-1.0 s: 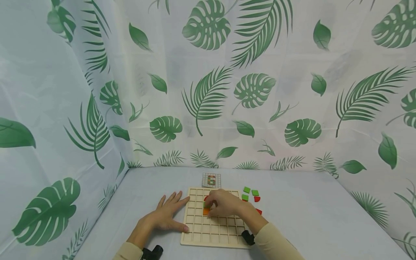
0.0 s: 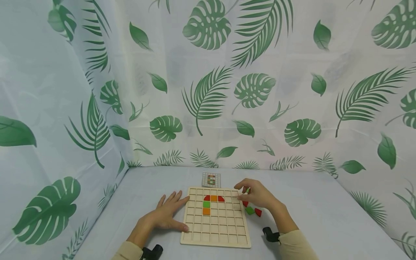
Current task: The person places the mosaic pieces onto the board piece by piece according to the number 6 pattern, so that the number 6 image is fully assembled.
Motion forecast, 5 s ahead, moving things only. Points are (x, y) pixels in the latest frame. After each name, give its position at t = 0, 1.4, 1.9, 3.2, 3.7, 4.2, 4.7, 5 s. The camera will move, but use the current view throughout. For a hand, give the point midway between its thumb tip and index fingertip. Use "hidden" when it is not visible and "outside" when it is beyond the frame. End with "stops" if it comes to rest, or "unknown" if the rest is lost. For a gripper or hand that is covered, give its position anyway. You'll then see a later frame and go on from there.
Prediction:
green square tile: (250, 210) (250, 210) (248, 208) (216, 207) (214, 210) stops
right hand: (242, 193) (257, 212) (255, 206) (222, 206) (221, 208) (221, 210) (222, 211) (225, 205)

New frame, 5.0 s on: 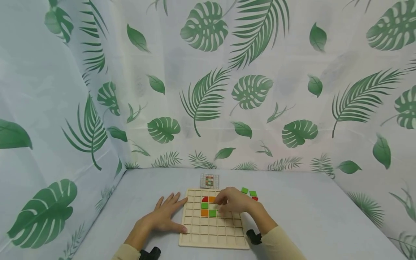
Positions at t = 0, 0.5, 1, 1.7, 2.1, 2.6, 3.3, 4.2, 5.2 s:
red quarter-circle tile: (255, 199) (255, 199) (255, 199) (255, 199) (255, 199) (254, 199) (253, 201) (239, 196) (223, 207)
right hand: (224, 206) (237, 191) (246, 195) (257, 197) (259, 199) (260, 201) (259, 202) (245, 196) (228, 204)

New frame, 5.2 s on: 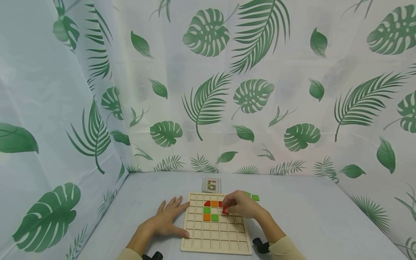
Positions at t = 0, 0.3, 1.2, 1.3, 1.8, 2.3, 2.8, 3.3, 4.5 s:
right hand: (230, 208) (229, 212) (228, 216) (228, 217) (227, 217) (231, 201) (238, 195) (249, 189) (260, 198)

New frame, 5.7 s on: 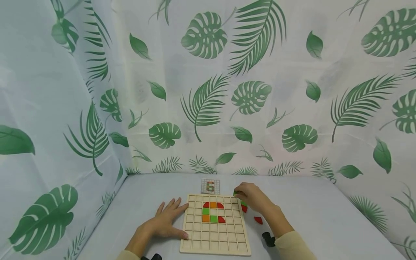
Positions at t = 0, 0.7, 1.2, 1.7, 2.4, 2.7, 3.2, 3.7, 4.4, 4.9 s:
green square tile: (236, 194) (213, 208) (206, 220) (205, 225) stops
right hand: (241, 195) (218, 211) (211, 225) (210, 230) (209, 229) (209, 229) (209, 229) (210, 227) (232, 193) (246, 192)

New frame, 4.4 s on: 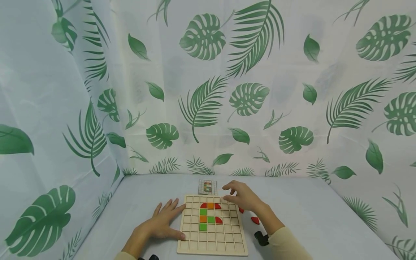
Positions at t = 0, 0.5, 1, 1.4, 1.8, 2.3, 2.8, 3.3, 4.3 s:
green square tile: hidden hidden (242, 195) (242, 195) (238, 194) (226, 197) (223, 200) (220, 205) (211, 227)
right hand: (229, 193) (243, 192) (247, 197) (247, 194) (242, 195) (231, 198) (229, 202) (225, 208) (217, 229)

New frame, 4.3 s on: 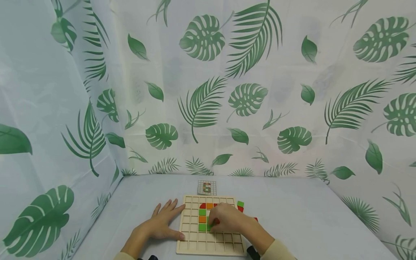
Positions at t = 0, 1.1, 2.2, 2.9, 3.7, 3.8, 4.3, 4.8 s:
green square tile: (210, 227) (211, 228) (210, 227) (210, 227) (219, 228) stops
right hand: (216, 229) (221, 223) (217, 229) (218, 227) (225, 226) (225, 227) (231, 214) (254, 214)

